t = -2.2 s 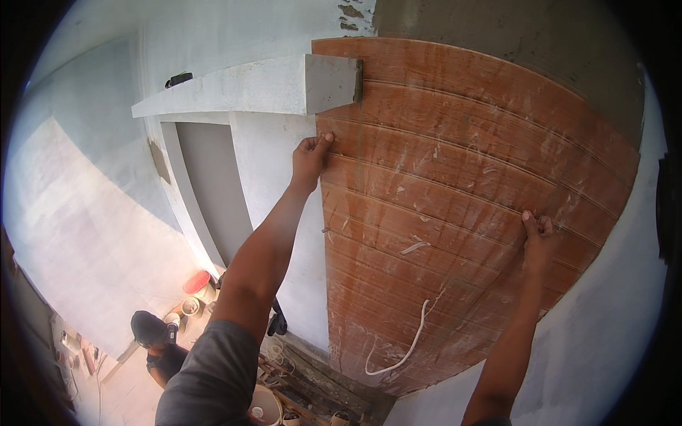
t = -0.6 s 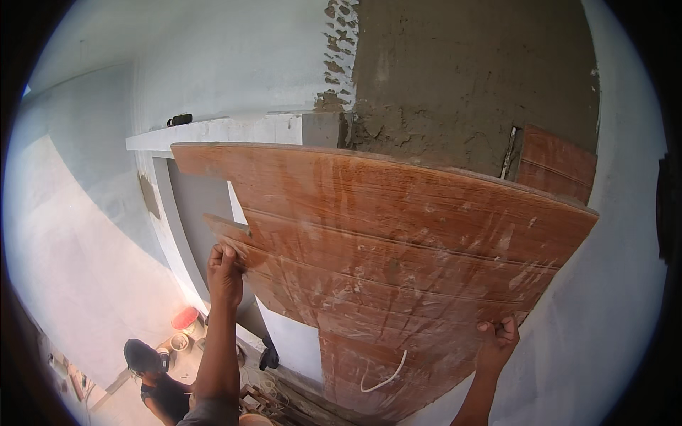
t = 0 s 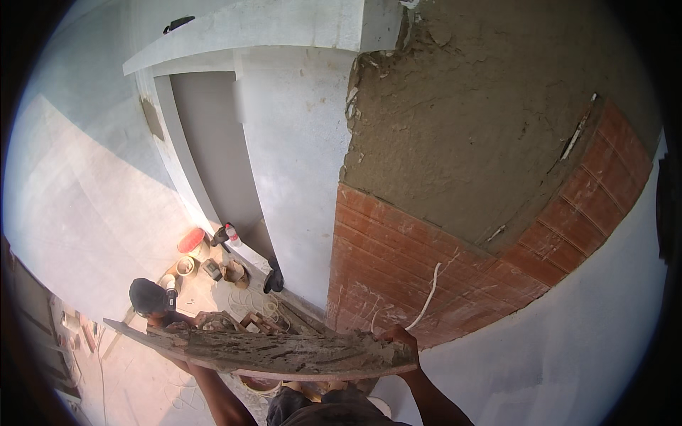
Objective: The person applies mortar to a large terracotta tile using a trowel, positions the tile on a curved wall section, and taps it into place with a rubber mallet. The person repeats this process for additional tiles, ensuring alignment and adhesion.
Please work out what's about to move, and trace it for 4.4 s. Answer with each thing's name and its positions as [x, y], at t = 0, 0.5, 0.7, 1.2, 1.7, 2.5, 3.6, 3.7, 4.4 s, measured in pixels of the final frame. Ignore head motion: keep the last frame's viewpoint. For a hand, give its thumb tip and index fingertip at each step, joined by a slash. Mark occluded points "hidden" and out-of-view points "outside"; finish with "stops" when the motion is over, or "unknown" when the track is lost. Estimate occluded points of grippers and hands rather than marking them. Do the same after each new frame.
large notched terracotta tile: [282, 349] [271, 400] [268, 400] [259, 386] [261, 383] [266, 389] [271, 384] [272, 384] [267, 378]
left hand: [162, 333]/[172, 319] [190, 417]/[198, 409] [191, 416]/[199, 408] [189, 404]/[196, 397] [194, 407]/[200, 401] [213, 420]/[218, 414] outside/[264, 423] outside/[268, 423] outside/[285, 421]
right hand: [378, 346]/[379, 337] [327, 352]/[322, 347] [315, 354]/[309, 348] [293, 341]/[289, 340] [286, 338]/[284, 336] [298, 342]/[298, 347] [295, 340]/[295, 344] [295, 341]/[295, 344] [301, 346]/[302, 347]

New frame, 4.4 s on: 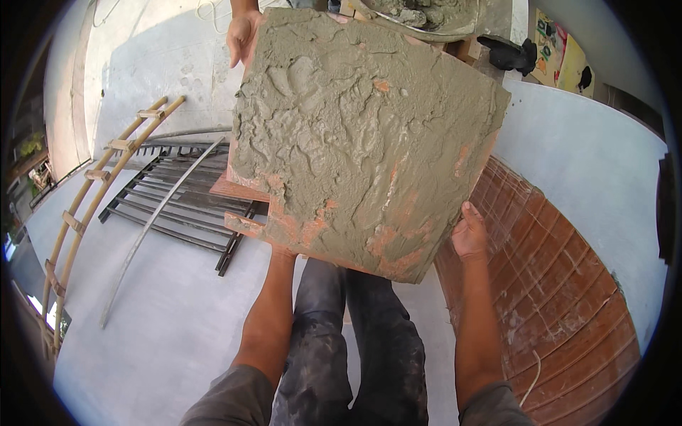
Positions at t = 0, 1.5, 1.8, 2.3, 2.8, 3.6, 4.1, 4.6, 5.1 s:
wooden-handled trowel: hidden outside outside outside outside outside outside [465, 95] [406, 257]
left hand: [273, 212]/[288, 202] [249, 227]/[292, 213] [251, 227]/[295, 214] [250, 229]/[292, 216] [249, 231]/[291, 218] [249, 231]/[291, 218] [245, 230]/[287, 217] [244, 226]/[286, 215] [244, 223]/[285, 211]
right hand: [465, 203]/[458, 196] outside outside outside outside/[441, 5] [432, 2]/[449, 8] outside/[422, 7] [486, 132]/[478, 128] [419, 287]/[424, 268]

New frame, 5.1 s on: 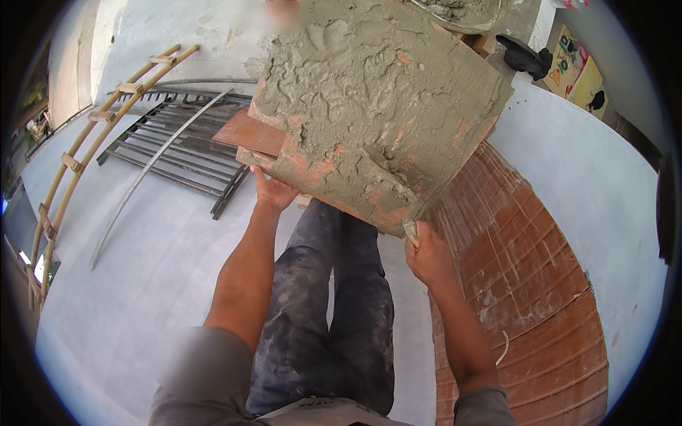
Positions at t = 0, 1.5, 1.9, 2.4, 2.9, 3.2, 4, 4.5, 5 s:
wooden-handled trowel: [405, 208] [432, 220] [421, 159] [391, 173] [350, 190] [372, 164] [427, 217] [483, 97] outside
right hand: [411, 244]/[418, 227] [438, 232]/[448, 228] [431, 172]/[436, 164] [397, 177]/[393, 190] [353, 199]/[368, 195] [374, 181]/[388, 175] [428, 232]/[436, 222] [485, 112]/[494, 104] outside

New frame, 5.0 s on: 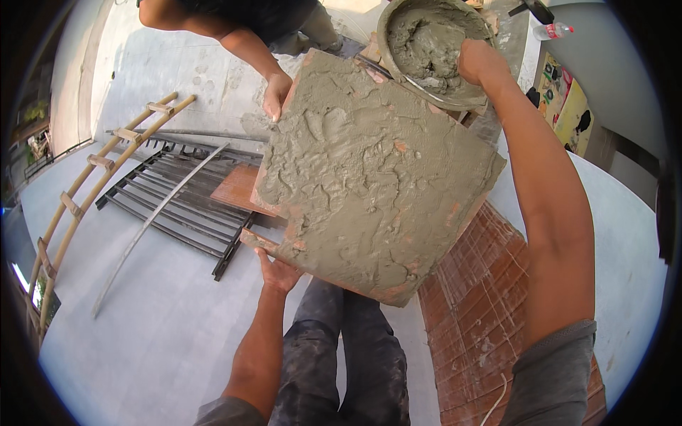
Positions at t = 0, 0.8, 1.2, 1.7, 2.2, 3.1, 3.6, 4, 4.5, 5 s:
wooden-handled trowel: [458, 66] [466, 225] [446, 250] [465, 249] [469, 270] [417, 169] [341, 213] [441, 160] [468, 54] [473, 74]
right hand: [463, 56]/[472, 59] [464, 242]/[472, 229] [444, 279]/[451, 264] [471, 269]/[475, 262] [477, 277]/[468, 286] [424, 185]/[437, 185] [337, 222]/[346, 226] [441, 171]/[455, 167] [473, 53]/[475, 55] [474, 77]/[474, 79]

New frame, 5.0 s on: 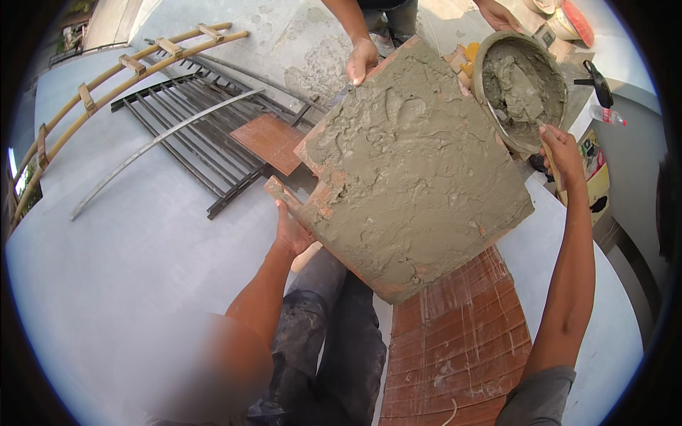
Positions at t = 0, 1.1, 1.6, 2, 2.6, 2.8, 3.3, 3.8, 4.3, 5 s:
large notched terracotta tile: [405, 170] [405, 179] [406, 177] [403, 176] [402, 172] [416, 180] [403, 173] [408, 182] [407, 178] [409, 175]
wooden-handled trowel: [538, 126] [377, 157] [438, 194] [547, 169] [522, 118] stops
left hand: [277, 199]/[319, 205] [281, 199]/[323, 204] [279, 198]/[321, 202] [278, 196]/[319, 204] [273, 195]/[314, 202] [272, 193]/[312, 200] [270, 195]/[310, 201] [271, 192]/[309, 198] [271, 193]/[311, 199] [252, 136]/[269, 143]
right hand: [541, 130]/[538, 130] [373, 164]/[387, 159] [441, 211]/[449, 202] [544, 189]/[551, 180] [506, 236]/[509, 229] [530, 196]/[535, 188] [473, 262]/[458, 256] [462, 262]/[448, 256] [462, 262]/[448, 252] [464, 263]/[450, 271]

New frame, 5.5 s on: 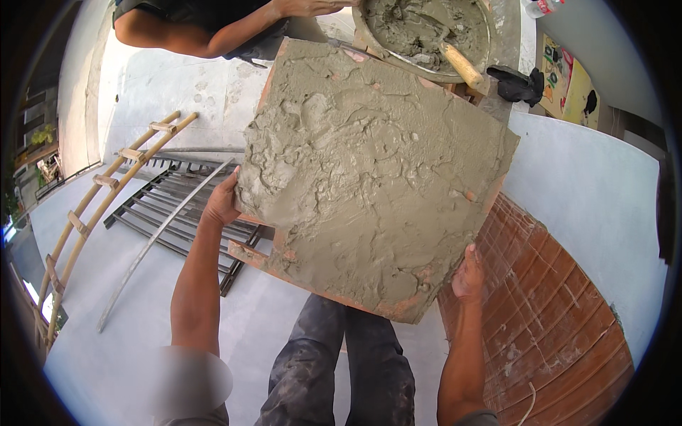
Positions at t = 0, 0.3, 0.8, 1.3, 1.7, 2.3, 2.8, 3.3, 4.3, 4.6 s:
large notched terracotta tile: [368, 181] [368, 200] [393, 253] [528, 384] hidden hidden hidden hidden hidden hidden
left hand: [235, 167]/[257, 168] [221, 173]/[246, 175] [179, 170]/[216, 178] [114, 189]/[225, 142] unknown
right hand: [474, 244]/[462, 236] [489, 253]/[474, 245] [522, 291]/[501, 284] [545, 403]/[533, 394] outside unknown

